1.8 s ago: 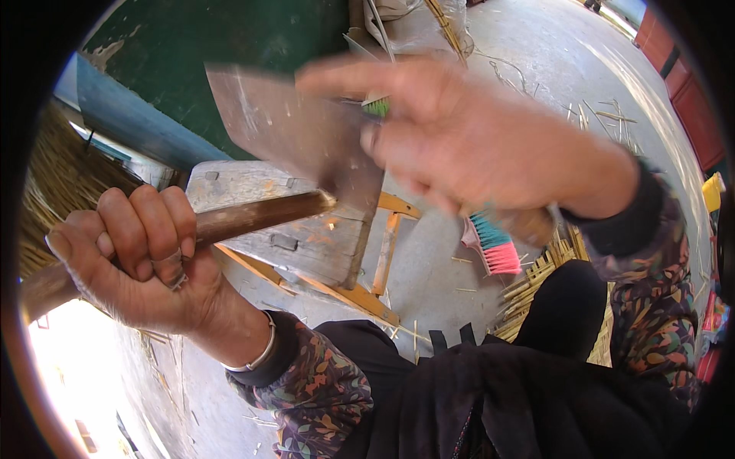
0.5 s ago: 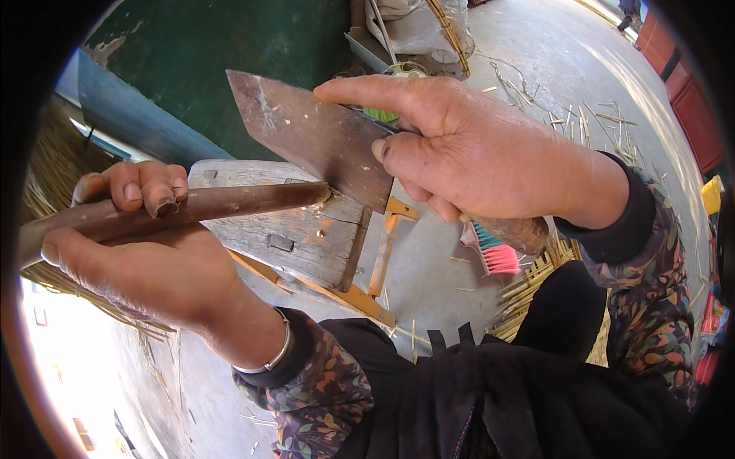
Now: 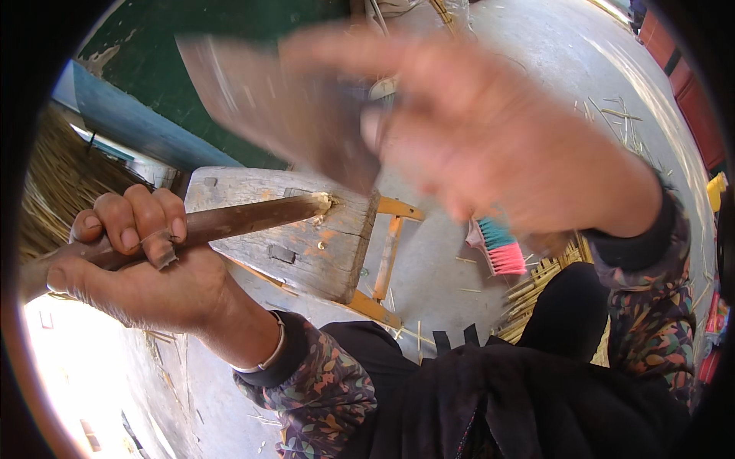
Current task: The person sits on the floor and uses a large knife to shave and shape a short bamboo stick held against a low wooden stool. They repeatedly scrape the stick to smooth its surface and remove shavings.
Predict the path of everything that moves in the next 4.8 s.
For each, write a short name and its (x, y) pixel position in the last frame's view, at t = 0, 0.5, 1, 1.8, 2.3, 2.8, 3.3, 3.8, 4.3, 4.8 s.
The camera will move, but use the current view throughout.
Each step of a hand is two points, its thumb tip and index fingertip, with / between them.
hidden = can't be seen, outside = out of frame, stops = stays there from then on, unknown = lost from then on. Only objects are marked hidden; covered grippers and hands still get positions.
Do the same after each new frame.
large cleaver with wooden handle: (316, 120) (314, 156) (319, 167) (316, 166) (320, 163) (316, 170) (336, 171) (349, 158) (316, 136) (303, 117)
brown wooden stick: (195, 228) (192, 230) (192, 234) (192, 232) (191, 236) (184, 232) (198, 242) (198, 233) (187, 243) (186, 249)
left hand: (47, 291)/(99, 221) (47, 295)/(98, 223) (41, 295)/(96, 229) (39, 293)/(98, 221) (42, 288)/(96, 225) (50, 259)/(95, 223) (43, 261)/(91, 231) (48, 251)/(89, 226) (47, 260)/(91, 236) (48, 266)/(91, 241)
right hand: (384, 124)/(307, 75) (375, 150)/(337, 127) (370, 124)/(291, 83) (370, 190)/(326, 145) (372, 172)/(336, 143) (382, 188)/(353, 155) (405, 174)/(333, 129) (403, 152)/(345, 123) (390, 111)/(322, 71) (390, 133)/(300, 87)

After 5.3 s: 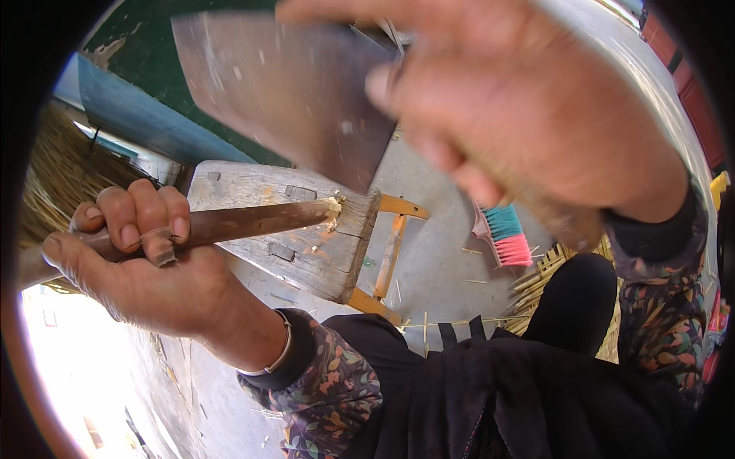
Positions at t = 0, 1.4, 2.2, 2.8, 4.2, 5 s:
large cleaver with wooden handle: (316, 98) (347, 162) (346, 159) (326, 99) (318, 180) (337, 179)
brown wooden stick: (195, 228) (189, 219) (195, 227) (194, 232) (186, 239) (173, 234)
left hand: (49, 247)/(96, 219) (45, 253)/(97, 189) (49, 262)/(100, 216) (51, 271)/(101, 224) (50, 274)/(99, 232) (59, 242)/(95, 219)
right hand: (394, 112)/(322, 74) (416, 176)/(373, 145) (402, 147)/(326, 106) (408, 92)/(339, 52) (357, 160)/(284, 113) (377, 188)/(332, 138)

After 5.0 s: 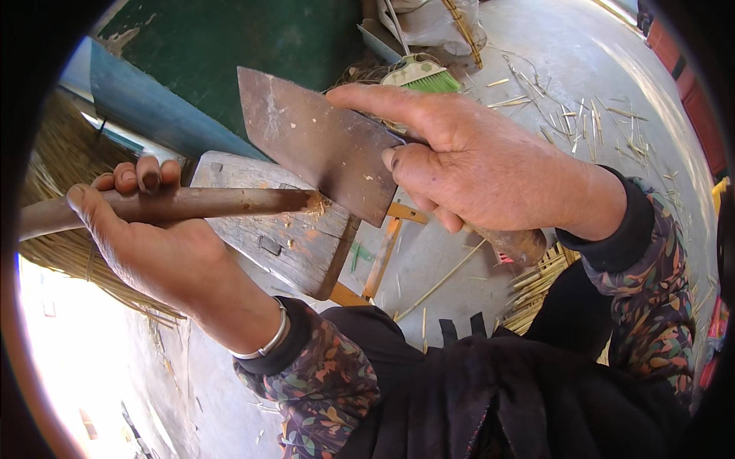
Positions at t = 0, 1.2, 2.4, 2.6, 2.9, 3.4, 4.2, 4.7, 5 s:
large cleaver with wooden handle: (342, 155) (389, 161) (308, 185) (319, 178) (330, 171) (306, 149) (307, 178) (289, 143) (306, 186)
brown wooden stick: (184, 204) (138, 216) (189, 248) (191, 245) (194, 242) (194, 246) stops
left hand: (71, 201)/(109, 184) (58, 198)/(106, 198) (79, 235)/(118, 239) (79, 237)/(112, 240) (92, 231)/(103, 228) (89, 239)/(105, 240) (82, 241)/(106, 244) (85, 243)/(111, 244) (93, 237)/(110, 239)
right hand: (378, 160)/(339, 121) (454, 176)/(401, 124) (380, 181)/(304, 127) (391, 178)/(330, 128) (419, 174)/(342, 106) (378, 155)/(331, 120) (362, 178)/(313, 136) (360, 144)/(299, 97) (364, 173)/(289, 131)

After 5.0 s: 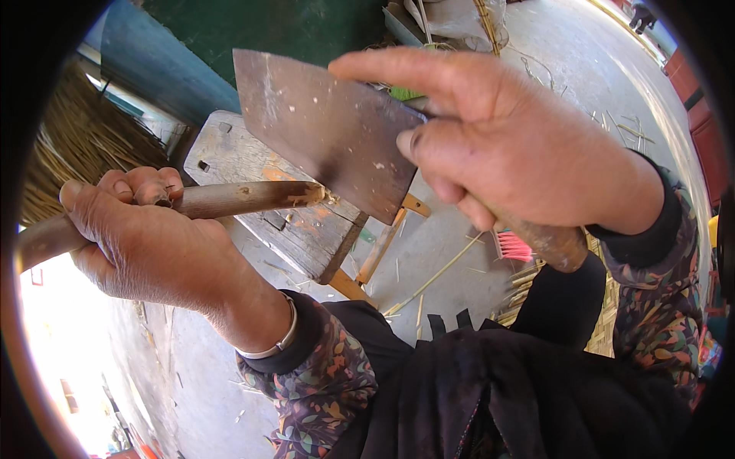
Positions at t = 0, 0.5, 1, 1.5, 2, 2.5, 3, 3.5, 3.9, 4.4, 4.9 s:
large cleaver with wooden handle: (350, 140) (355, 114) (346, 88) (332, 122) (337, 161) (346, 160) (338, 140) (328, 105) (325, 113) (322, 102) (321, 177)
brown wooden stick: (195, 203) (194, 208) (196, 218) (193, 223) (195, 225) (195, 230) (193, 235) stops
left hand: (81, 180)/(101, 185) (75, 184)/(102, 204) (68, 195)/(108, 237) (60, 203)/(100, 243) (62, 204)/(100, 243) (59, 210)/(106, 263) unknown
right hand: (420, 135)/(338, 80) (424, 90)/(360, 25) (433, 94)/(361, 23) (413, 111)/(351, 41) (411, 159)/(337, 115) (403, 157)/(341, 107) (398, 125)/(328, 67) (399, 102)/(324, 46) (410, 126)/(329, 62) (413, 100)/(338, 31) (391, 138)/(304, 77)

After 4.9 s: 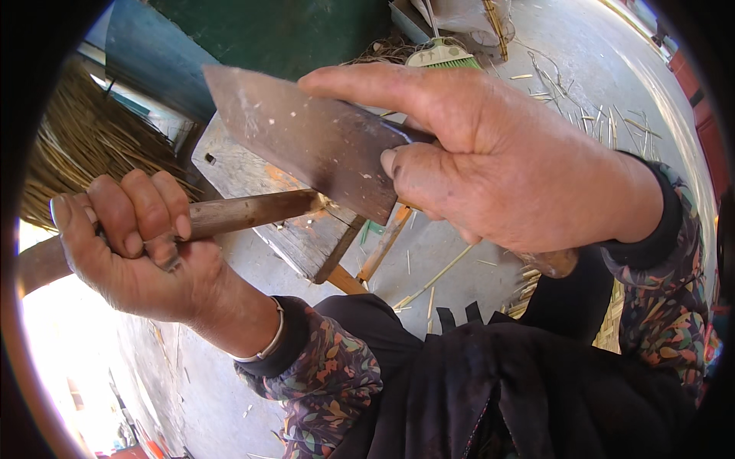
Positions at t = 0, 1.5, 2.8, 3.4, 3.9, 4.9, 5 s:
large cleaver with wooden handle: (333, 149) (339, 150) (344, 165) (343, 153) (311, 123) (331, 166) (329, 169)
brown wooden stick: (197, 219) (186, 223) (199, 230) (196, 237) (190, 243) stops
left hand: (60, 199)/(110, 259) (61, 187)/(88, 233) (71, 200)/(101, 257) (72, 206)/(98, 261) (67, 216)/(98, 270) (70, 200)/(95, 254) (70, 200)/(95, 253)
right hand: (404, 109)/(315, 52) (409, 149)/(319, 92) (415, 136)/(333, 82) (428, 132)/(337, 66) (410, 135)/(322, 60) (404, 162)/(312, 109) (401, 163)/(309, 118)

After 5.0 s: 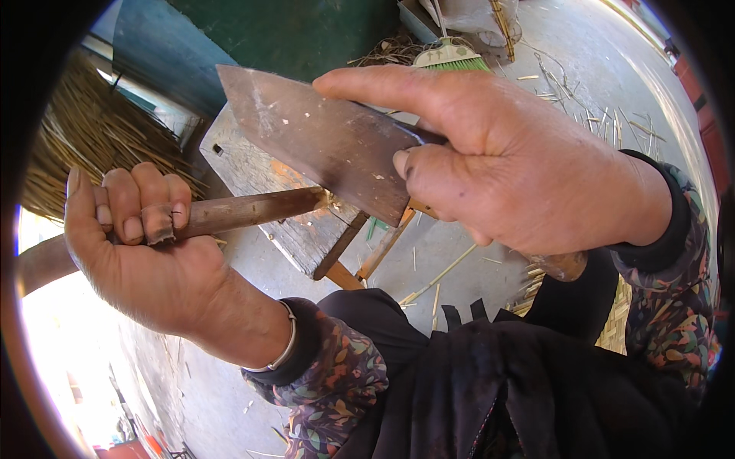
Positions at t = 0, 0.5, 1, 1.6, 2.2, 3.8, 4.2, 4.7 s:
large cleaver with wooden handle: (345, 149) (325, 126) (347, 148) (341, 126) (366, 147) (338, 129) (336, 148) (345, 156)
brown wooden stick: (195, 218) (199, 213) (202, 212) (196, 216) (209, 232) (196, 230) (192, 225) (188, 228)
left hand: (79, 171)/(100, 227) (70, 167)/(102, 212) (75, 162)/(104, 215) (73, 167)/(102, 219) (42, 258)/(98, 268) (71, 192)/(92, 245) (74, 190)/(97, 241) (72, 187)/(97, 236)
right hand: (416, 145)/(326, 100) (402, 134)/(309, 59) (414, 146)/(332, 104) (419, 129)/(338, 82) (440, 154)/(364, 104) (429, 117)/(341, 59) (417, 147)/(337, 90) (420, 147)/(328, 96)

